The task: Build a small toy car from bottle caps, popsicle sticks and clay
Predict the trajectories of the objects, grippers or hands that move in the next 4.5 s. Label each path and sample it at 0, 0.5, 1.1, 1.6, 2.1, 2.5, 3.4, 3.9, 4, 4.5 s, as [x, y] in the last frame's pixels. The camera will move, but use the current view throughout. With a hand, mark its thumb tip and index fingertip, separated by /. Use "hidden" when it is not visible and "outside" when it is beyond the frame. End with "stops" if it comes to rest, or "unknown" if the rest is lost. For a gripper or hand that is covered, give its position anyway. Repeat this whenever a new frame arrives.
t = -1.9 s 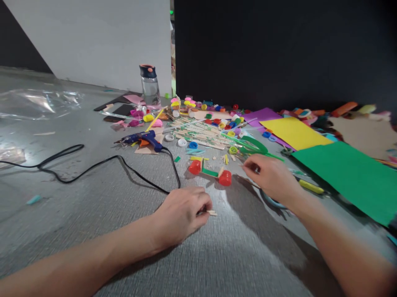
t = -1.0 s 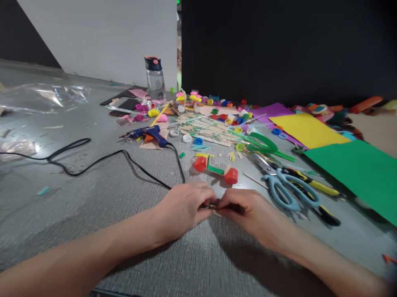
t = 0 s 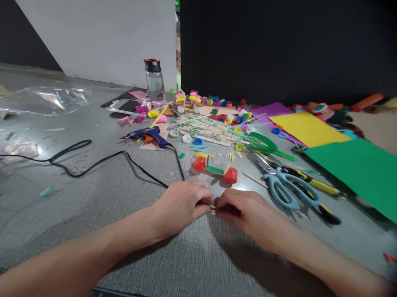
short wooden stick piece: [213, 207] [214, 208] [214, 206] [214, 206] [214, 206] [214, 206] [216, 199] [218, 201] [217, 201] [210, 202]
short wooden stick piece: [214, 211] [215, 211] [217, 210] [236, 173] [231, 172] [231, 171] [222, 205] [218, 205] stops
left hand: [208, 208]/[209, 209] [212, 211]/[212, 210] [213, 212]/[211, 210] [212, 211]/[211, 210] [213, 211]/[211, 209] [213, 211]/[211, 209] [213, 200]/[213, 203] [218, 201]/[216, 205] [215, 202]/[214, 206] [205, 195]/[205, 198]
right hand: [219, 213]/[221, 213] [221, 212]/[221, 214] [227, 207]/[226, 212] [241, 174]/[241, 179] [236, 173]/[235, 176] [236, 172]/[236, 177] [229, 203]/[230, 209] [223, 203]/[218, 203] [223, 203]/[217, 206] [225, 203]/[223, 207]

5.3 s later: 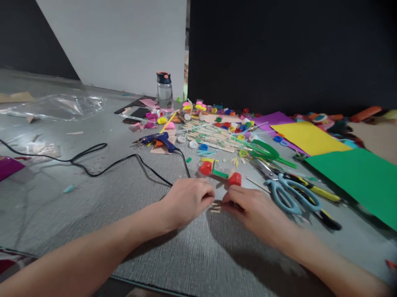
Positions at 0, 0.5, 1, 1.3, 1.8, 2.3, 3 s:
blue hot glue gun: [159, 139] [159, 139] [159, 139] [159, 139] [163, 141] [193, 106] [276, 148]
long yellow stick: [169, 122] [169, 122] [169, 122] [169, 122] [184, 102] [211, 70] [368, 82]
left hand: [211, 199]/[211, 205] [214, 210]/[212, 208] [207, 183]/[207, 187] [194, 159]/[200, 161] [126, 123]/[133, 119] [139, 146]/[146, 137] [210, 191]/[215, 194]
right hand: [223, 206]/[224, 209] [223, 204]/[224, 209] [214, 207]/[213, 211] [214, 189]/[208, 194] [156, 146]/[160, 141] [191, 124]/[194, 118] [286, 168]/[282, 185]

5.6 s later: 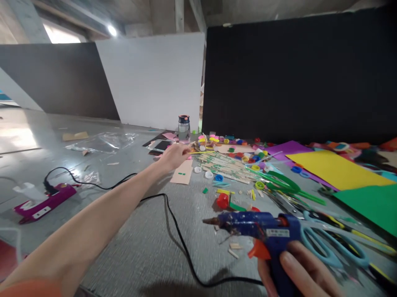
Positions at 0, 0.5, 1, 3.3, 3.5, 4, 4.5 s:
blue hot glue gun: hidden hidden [279, 210] [336, 214] [333, 217] [336, 228] [330, 231]
tan cardboard piece: [182, 172] [185, 170] [193, 167] [197, 166] stops
left hand: [190, 156]/[188, 155] [184, 186]/[185, 180] [197, 170]/[197, 166] [185, 168]/[184, 166] [198, 179]/[198, 178] [221, 220]/[225, 214] [229, 237]/[235, 228]

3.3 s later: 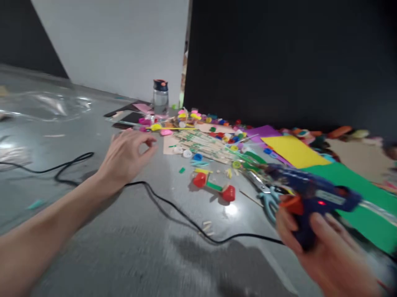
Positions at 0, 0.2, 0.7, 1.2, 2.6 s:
blue hot glue gun: [312, 191] [309, 195] [313, 206] [308, 208] hidden
short wooden stick piece: hidden [210, 221] [210, 221] [210, 221] [200, 216]
left hand: [157, 144]/[157, 143] [174, 158]/[174, 156] [197, 201]/[202, 195] [204, 217]/[211, 207] [198, 218]/[210, 223]
right hand: [312, 215]/[295, 209] [301, 215]/[283, 211] [330, 232]/[273, 219] [320, 232]/[282, 214] unknown

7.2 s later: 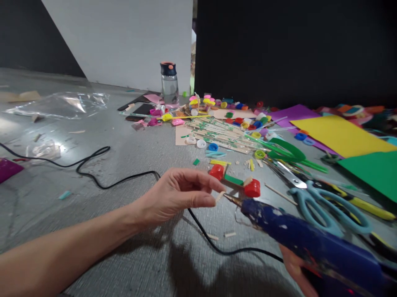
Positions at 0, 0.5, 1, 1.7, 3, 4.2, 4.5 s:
blue hot glue gun: hidden hidden [320, 202] [256, 206] [243, 204] stops
short wooden stick piece: [220, 197] [219, 196] [210, 176] [213, 187] [226, 218] [236, 240] [236, 242]
short wooden stick piece: [230, 234] [230, 234] [230, 234] [230, 234] [243, 229] [241, 247] [240, 248]
left hand: [222, 202]/[224, 193] [221, 198]/[224, 188] [211, 180]/[212, 171] [216, 194]/[217, 182] [228, 230]/[231, 214] [241, 255]/[244, 240] [240, 256]/[245, 242]

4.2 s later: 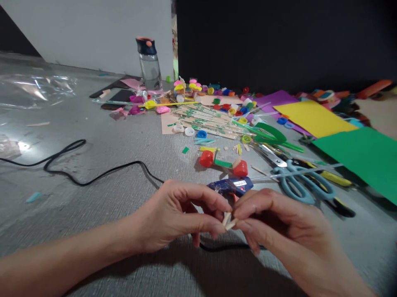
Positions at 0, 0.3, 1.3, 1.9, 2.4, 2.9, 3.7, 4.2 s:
short wooden stick piece: [226, 219] [226, 220] [225, 220] [225, 220] [226, 216] [231, 212] [227, 212] [224, 207]
short wooden stick piece: [231, 224] [230, 225] [229, 222] [228, 222] [230, 218] [233, 214] [229, 214] [227, 208]
left hand: [231, 231]/[234, 218] [230, 233]/[234, 219] [230, 233]/[233, 221] [229, 232]/[230, 226] [228, 225]/[228, 218] [230, 227]/[223, 224] [230, 225]/[223, 222] [228, 214]/[220, 220]
right hand: [234, 219]/[235, 224] [234, 219]/[233, 225] [228, 217]/[234, 220] [229, 216]/[238, 224] [231, 212]/[232, 219] [236, 203]/[237, 216] [233, 203]/[235, 218] [239, 196]/[234, 209]

